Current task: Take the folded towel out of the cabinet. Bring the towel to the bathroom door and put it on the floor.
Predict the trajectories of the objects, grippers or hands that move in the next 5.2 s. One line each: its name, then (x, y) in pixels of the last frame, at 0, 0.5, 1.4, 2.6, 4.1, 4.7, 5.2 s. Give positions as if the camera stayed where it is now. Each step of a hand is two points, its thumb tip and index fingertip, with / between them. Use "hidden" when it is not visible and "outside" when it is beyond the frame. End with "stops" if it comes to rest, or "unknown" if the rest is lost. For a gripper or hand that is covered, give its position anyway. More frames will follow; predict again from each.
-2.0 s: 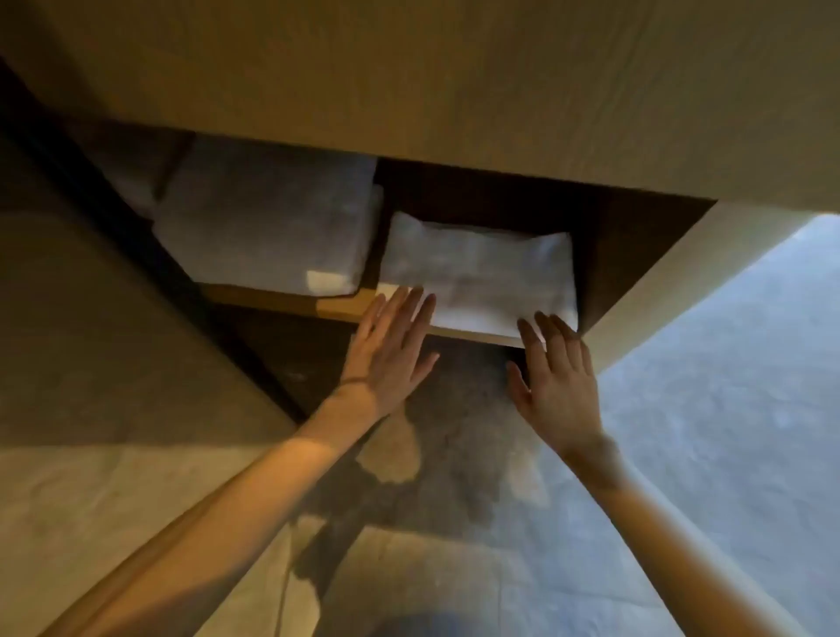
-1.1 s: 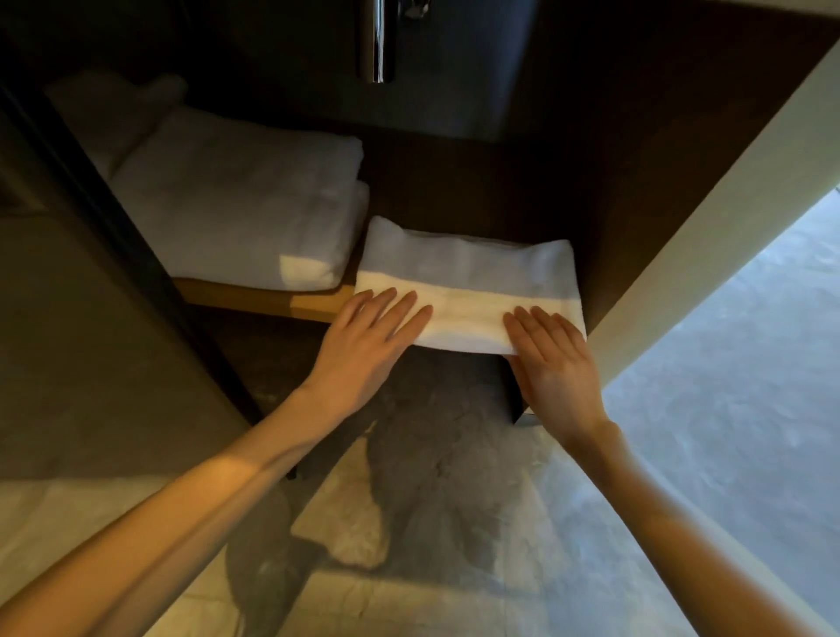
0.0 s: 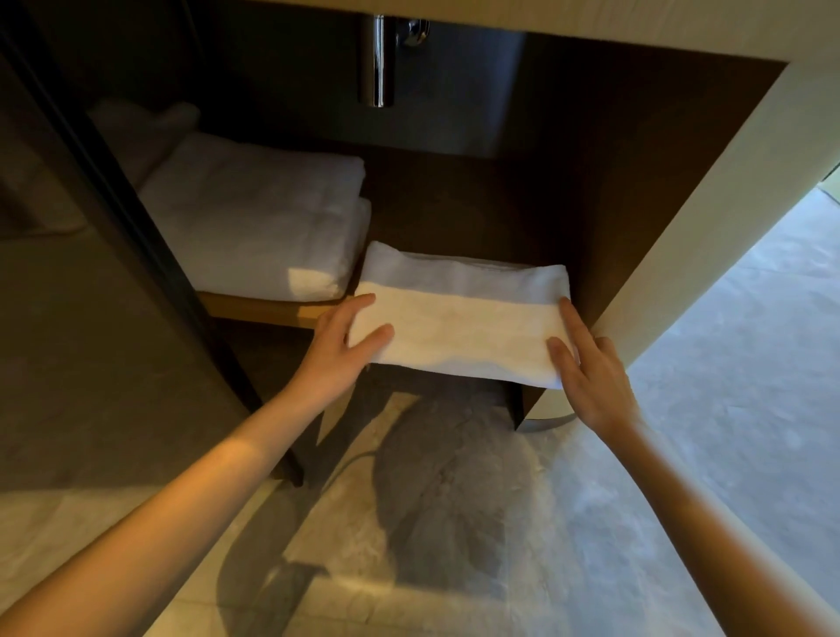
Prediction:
white towel: (462, 319) (461, 337) (474, 404) hidden hidden hidden hidden
left hand: (390, 325)/(374, 293) (369, 338)/(383, 305) (341, 432)/(372, 350) unknown
right hand: (552, 339)/(563, 300) (556, 354)/(547, 319) (589, 444)/(573, 363) unknown

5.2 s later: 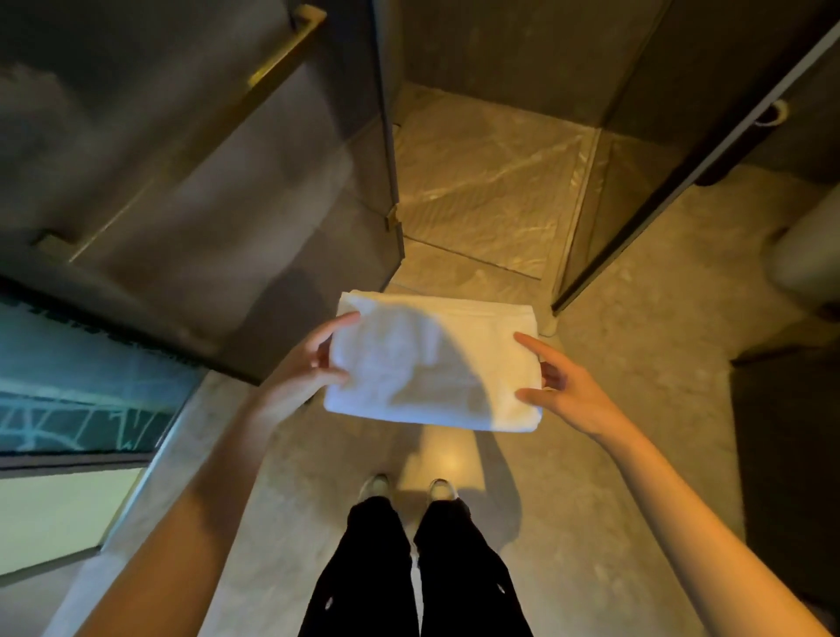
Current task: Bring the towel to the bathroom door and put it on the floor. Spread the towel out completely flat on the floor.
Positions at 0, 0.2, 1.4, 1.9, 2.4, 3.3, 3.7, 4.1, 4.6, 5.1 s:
white towel: (436, 361) (431, 337) (440, 380) (439, 373) (438, 374) (438, 373) (437, 374) (434, 380) (432, 392) (431, 394)
left hand: (347, 384)/(362, 321) (349, 350)/(369, 296) (404, 377)/(416, 355) (409, 371)/(418, 354) (410, 365)/(412, 351) (416, 351)/(417, 348) (410, 359)/(413, 356) (398, 385)/(401, 383) (388, 419)/(395, 412) (405, 388)/(409, 379)
right hand: (517, 395)/(515, 336) (504, 374)/(506, 322) (470, 404)/(476, 380) (464, 393)/(469, 374) (467, 387)/(472, 374) (468, 372)/(472, 369) (468, 381)/(470, 377) (460, 410)/(459, 403) (446, 439)/(444, 432) (453, 402)/(455, 396)

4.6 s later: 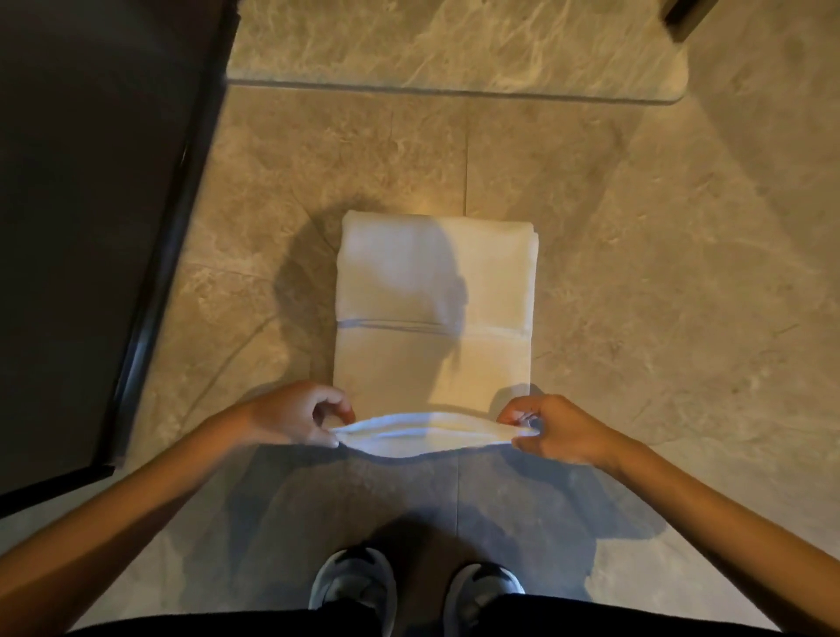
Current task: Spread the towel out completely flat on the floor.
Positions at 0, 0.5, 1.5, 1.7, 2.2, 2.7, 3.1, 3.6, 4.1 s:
white towel: (434, 334) (434, 341) (432, 333) (434, 298) (436, 283) (437, 289) (460, 289) (518, 293) (524, 297)
left hand: (339, 445)/(352, 423) (359, 347)/(361, 321) (353, 233)/(359, 224) (355, 160)/(356, 139) (369, 147)/(347, 117) (414, 333)/(420, 257) (438, 332)/(443, 257) (495, 335)/(499, 261) (531, 323)/(543, 255)
right hand: (511, 440)/(498, 424) (502, 343)/(501, 323) (531, 248)/(529, 236) (543, 171)/(546, 164) (537, 150)/(552, 135) (476, 308)/(489, 257) (502, 310)/(514, 257) (557, 314)/(570, 259) (608, 291)/(609, 304)

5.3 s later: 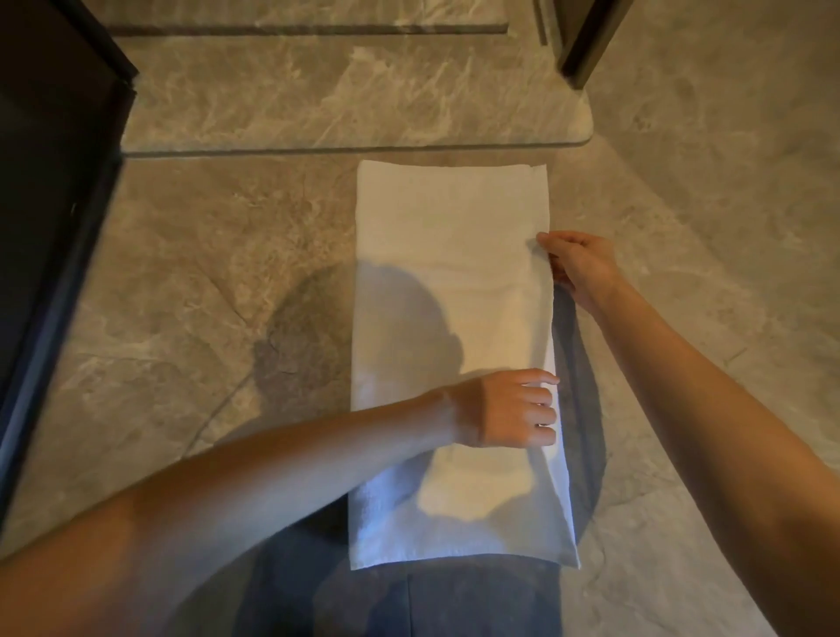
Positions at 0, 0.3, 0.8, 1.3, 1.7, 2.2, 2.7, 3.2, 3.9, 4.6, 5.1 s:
white towel: (457, 355) (454, 349) (399, 369) (304, 381) (300, 365) (315, 352) (332, 360) (312, 360) (309, 370) (462, 369) (472, 363)
left hand: (533, 399)/(522, 420) (477, 396)/(462, 410) (259, 398)/(255, 417) (45, 449)/(70, 480) (92, 441)/(105, 458) (311, 399)/(313, 411) (333, 473)/(340, 442) (361, 431)/(337, 451) (481, 457)/(462, 465) (756, 447)/(735, 457) (706, 435)/(703, 430)
right hand: (537, 238)/(537, 242) (525, 216)/(526, 219) (356, 170)/(357, 170) (151, 203)/(155, 200) (191, 230)/(187, 222) (354, 231)/(348, 228) (326, 253)/(353, 240) (353, 241)/(359, 252) (475, 192)/(474, 199) (673, 224)/(669, 229) (704, 248)/(688, 253)

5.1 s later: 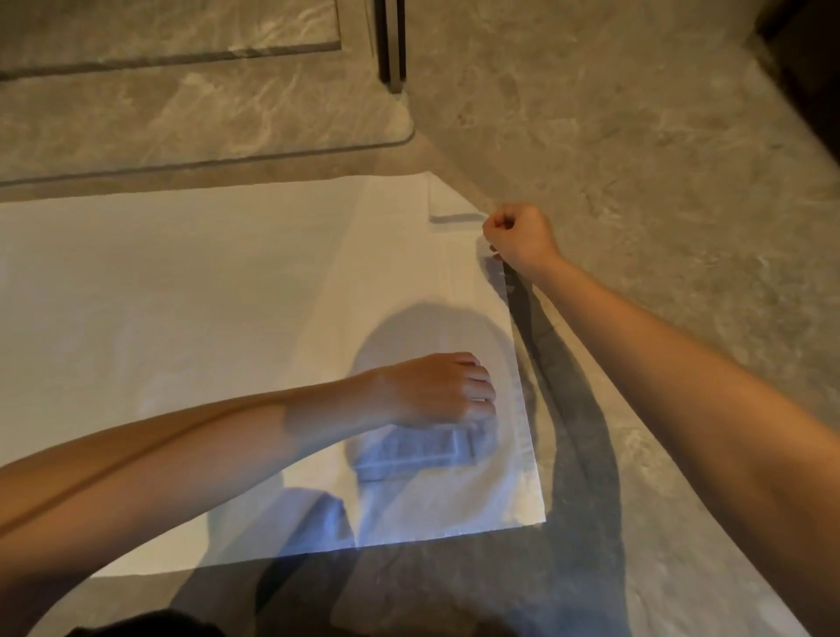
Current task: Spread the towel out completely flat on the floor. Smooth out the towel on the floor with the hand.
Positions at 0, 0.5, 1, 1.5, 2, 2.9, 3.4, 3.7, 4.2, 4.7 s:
left hand: (479, 410)/(483, 405) (406, 383)/(412, 316) (320, 328)/(307, 276) (168, 367)/(150, 317) (148, 363)/(136, 312) (152, 365)/(135, 315) (142, 363)/(128, 313) (55, 338)/(38, 298) outside outside
right hand: (494, 230)/(486, 236) (470, 310)/(488, 264) (444, 316)/(451, 268) (332, 335)/(335, 285) (307, 337)/(312, 286) (303, 336)/(311, 285) (293, 331)/(310, 285) (201, 276)/(222, 238) (12, 222)/(19, 171) (24, 228)/(20, 195)

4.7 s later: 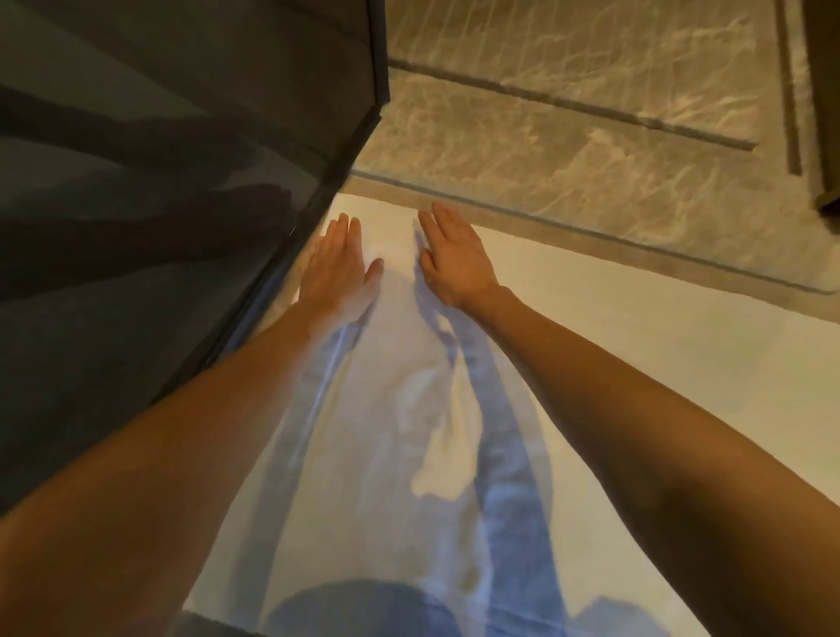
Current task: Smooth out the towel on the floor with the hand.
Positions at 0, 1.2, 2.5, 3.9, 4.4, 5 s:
left hand: (377, 255)/(348, 214) (372, 316)/(342, 266) (312, 456)/(277, 396) (315, 590)/(278, 509) (320, 598)/(282, 510) (462, 636)/(458, 554)
right hand: (424, 246)/(426, 208) (456, 283)/(469, 241) (396, 416)/(402, 371) (337, 589)/(348, 521) (457, 632)/(470, 547) outside/(600, 588)

